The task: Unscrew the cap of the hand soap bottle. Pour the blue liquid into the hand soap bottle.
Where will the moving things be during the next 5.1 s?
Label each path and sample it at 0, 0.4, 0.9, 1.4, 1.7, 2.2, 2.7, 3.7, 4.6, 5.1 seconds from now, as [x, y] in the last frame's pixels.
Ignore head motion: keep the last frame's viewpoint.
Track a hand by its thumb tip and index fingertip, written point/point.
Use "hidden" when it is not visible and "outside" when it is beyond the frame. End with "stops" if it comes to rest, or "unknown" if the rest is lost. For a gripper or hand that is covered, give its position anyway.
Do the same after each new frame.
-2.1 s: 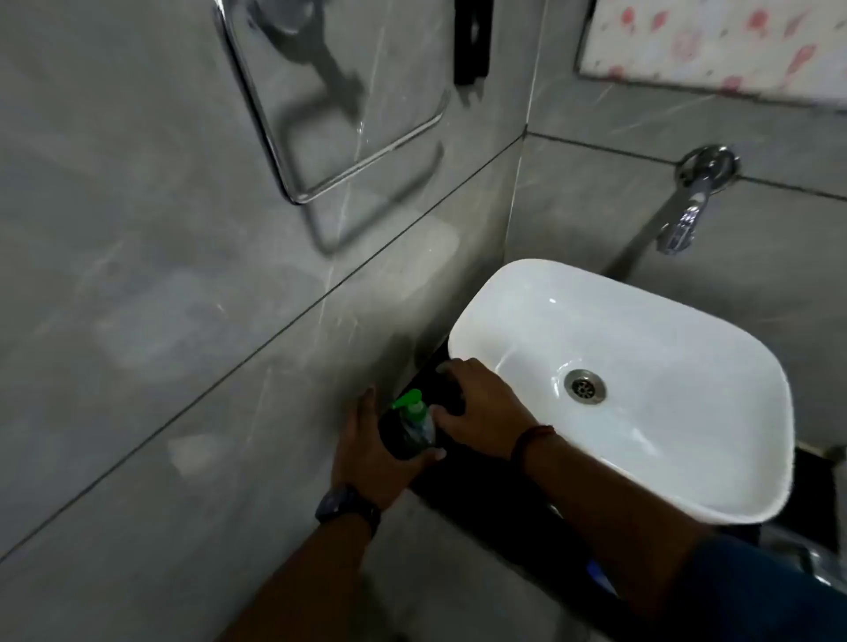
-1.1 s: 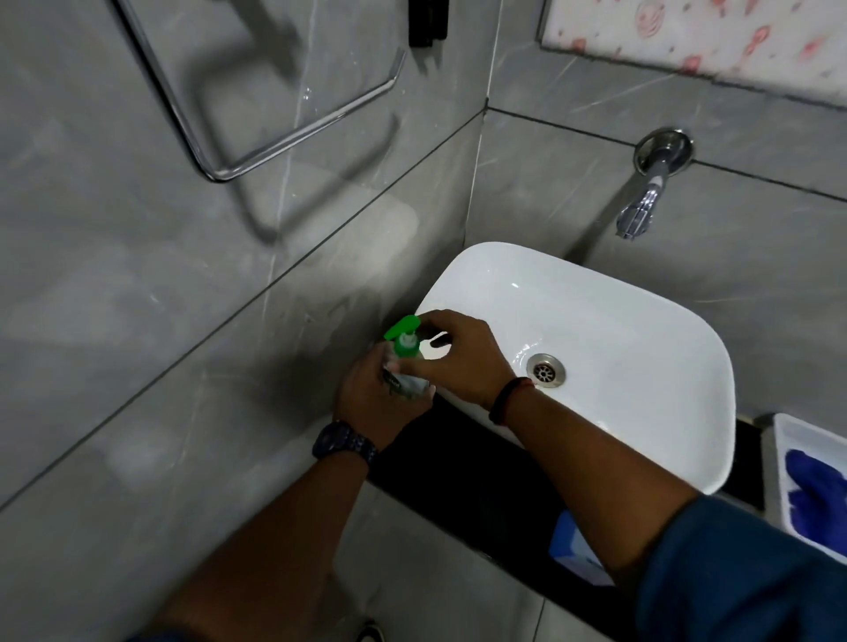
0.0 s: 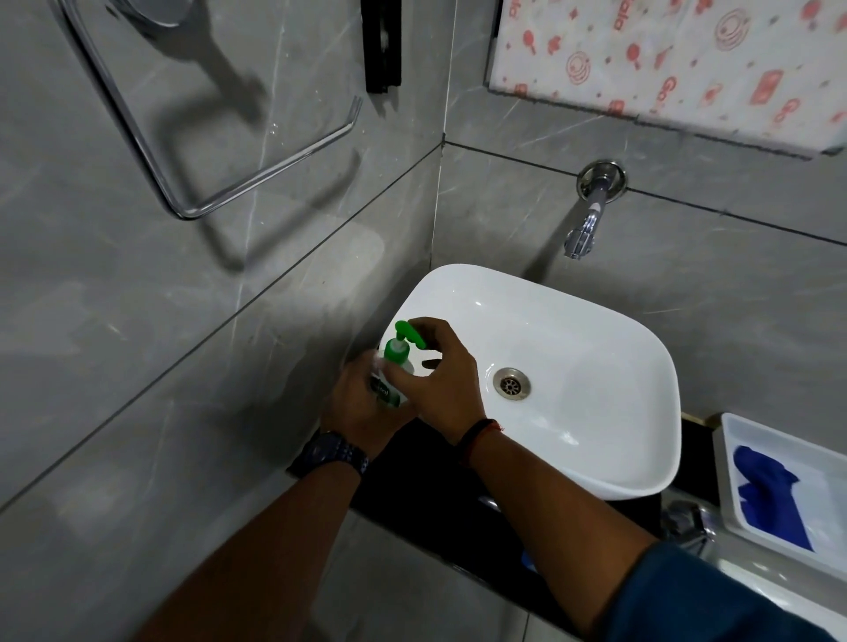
clear hand soap bottle with green label: [386, 384] [389, 383] [390, 381] [391, 382] [390, 372] [366, 358] [357, 427] hidden [373, 457] [373, 457]
green pump head with tube: [400, 345] [401, 343] [400, 341] [403, 339] [411, 292] [423, 268] [418, 455] [418, 480] stops
refill bottle of blue liquid: [528, 561] [528, 561] [528, 561] [528, 561] [528, 561] [528, 561] [528, 561] [528, 561] [594, 560] [599, 555]
small white screw cap: hidden hidden hidden hidden hidden hidden [607, 529] hidden [581, 513] [601, 520]
left hand: [412, 381]/[397, 364] [415, 384]/[395, 358] [413, 380]/[395, 357] [412, 375]/[396, 351] [417, 384]/[383, 349] [400, 381]/[363, 345] [389, 444]/[348, 404] [478, 444]/[415, 373] [608, 549]/[603, 503] [649, 571]/[588, 525]
right hand: [386, 355]/[407, 328] [385, 361]/[425, 320] [394, 354]/[411, 332] [389, 350]/[404, 336] [403, 307]/[420, 286] [415, 302]/[425, 274] [419, 463]/[423, 457] [545, 414]/[556, 393] [557, 575]/[588, 516] [565, 574]/[592, 517]

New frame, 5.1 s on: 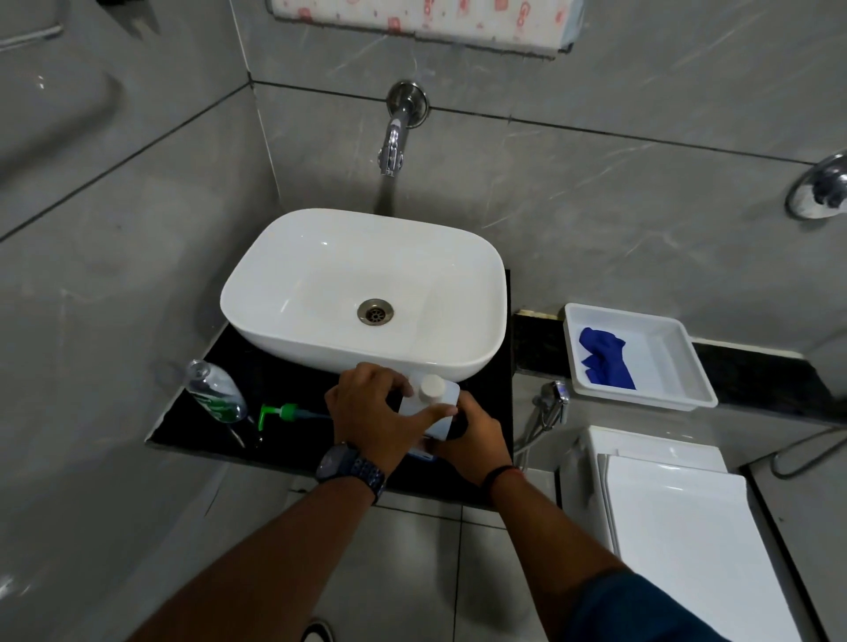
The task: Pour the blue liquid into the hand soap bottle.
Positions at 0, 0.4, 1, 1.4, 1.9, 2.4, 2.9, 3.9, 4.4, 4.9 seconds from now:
clear hand soap bottle with green label: [217, 393] [217, 393] [217, 393] [217, 393] [217, 393] [217, 393] [208, 387] [328, 161] [444, 57] [438, 102]
refill bottle of blue liquid: [431, 413] [432, 412] [436, 413] [441, 413] [450, 412] [435, 410] [366, 381] [466, 109] outside outside
small white screw cap: [431, 387] [435, 387] [437, 384] [386, 399] [398, 431] [374, 446] stops
left hand: [455, 405]/[412, 388] [448, 409]/[418, 358] [453, 394]/[434, 377] [397, 412]/[386, 391] [401, 437]/[396, 427] [370, 430]/[333, 400] [258, 400]/[172, 377] [383, 204]/[314, 117] [487, 130]/outside [481, 173]/[412, 56]
right hand: [420, 446]/[440, 395] [423, 444]/[441, 391] [425, 447]/[440, 390] [440, 452]/[448, 393] [451, 450]/[458, 393] [439, 446]/[447, 391] [374, 415]/[388, 364] [471, 154]/[509, 86] [586, 68]/outside [574, 124]/outside

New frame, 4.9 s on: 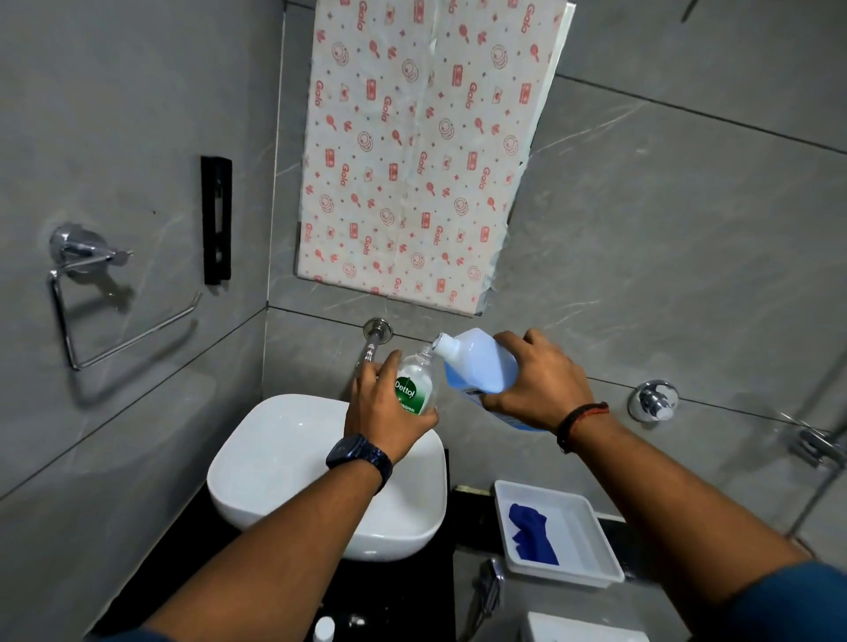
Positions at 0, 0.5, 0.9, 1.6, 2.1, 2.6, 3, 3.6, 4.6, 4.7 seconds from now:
clear hand soap bottle with green label: [413, 384] [388, 442] [375, 478] [370, 481] [371, 478] [370, 474] stops
refill bottle of blue liquid: [484, 369] [452, 420] [438, 452] [432, 450] [432, 445] [430, 443] [428, 443] stops
left hand: [433, 414]/[399, 354] [404, 469]/[374, 412] [391, 507]/[362, 445] [383, 509]/[356, 448] [386, 504]/[356, 445] [386, 501]/[354, 444] stops
right hand: [477, 400]/[492, 343] [455, 457]/[463, 398] [443, 487]/[447, 433] [445, 482]/[441, 426] [446, 477]/[442, 421] [443, 474]/[437, 416] [442, 475]/[436, 417] [442, 474]/[434, 417] [438, 469]/[431, 414] [437, 469]/[431, 413]

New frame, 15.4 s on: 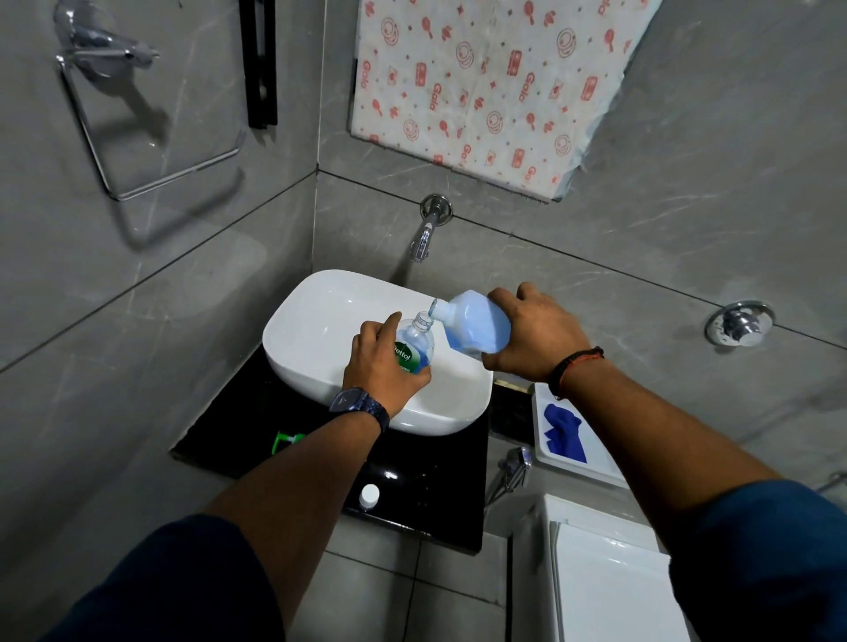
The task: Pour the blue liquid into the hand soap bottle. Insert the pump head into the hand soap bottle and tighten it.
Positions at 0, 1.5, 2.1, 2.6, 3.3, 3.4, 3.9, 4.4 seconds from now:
clear hand soap bottle with green label: [413, 347] [237, 426] [240, 423] [239, 425] [292, 360] [300, 353] [343, 326] [352, 323]
green pump head with tube: [294, 439] [294, 439] [294, 439] [286, 428] [331, 234] [337, 228] [353, 262] [360, 271]
refill bottle of blue liquid: [475, 323] [431, 458] stops
left hand: [429, 372]/[397, 315] [265, 438]/[232, 407] [265, 436]/[230, 402] [265, 437]/[224, 398] [320, 379]/[279, 336] [329, 373]/[287, 326] [367, 345]/[330, 290] [376, 337]/[340, 277]
right hand: [481, 359]/[491, 304] [426, 483]/[442, 437] [316, 432]/[330, 410] [283, 427]/[286, 416] [318, 243]/[333, 226] [324, 238]/[339, 221] [344, 280]/[353, 259] [340, 291]/[349, 264]

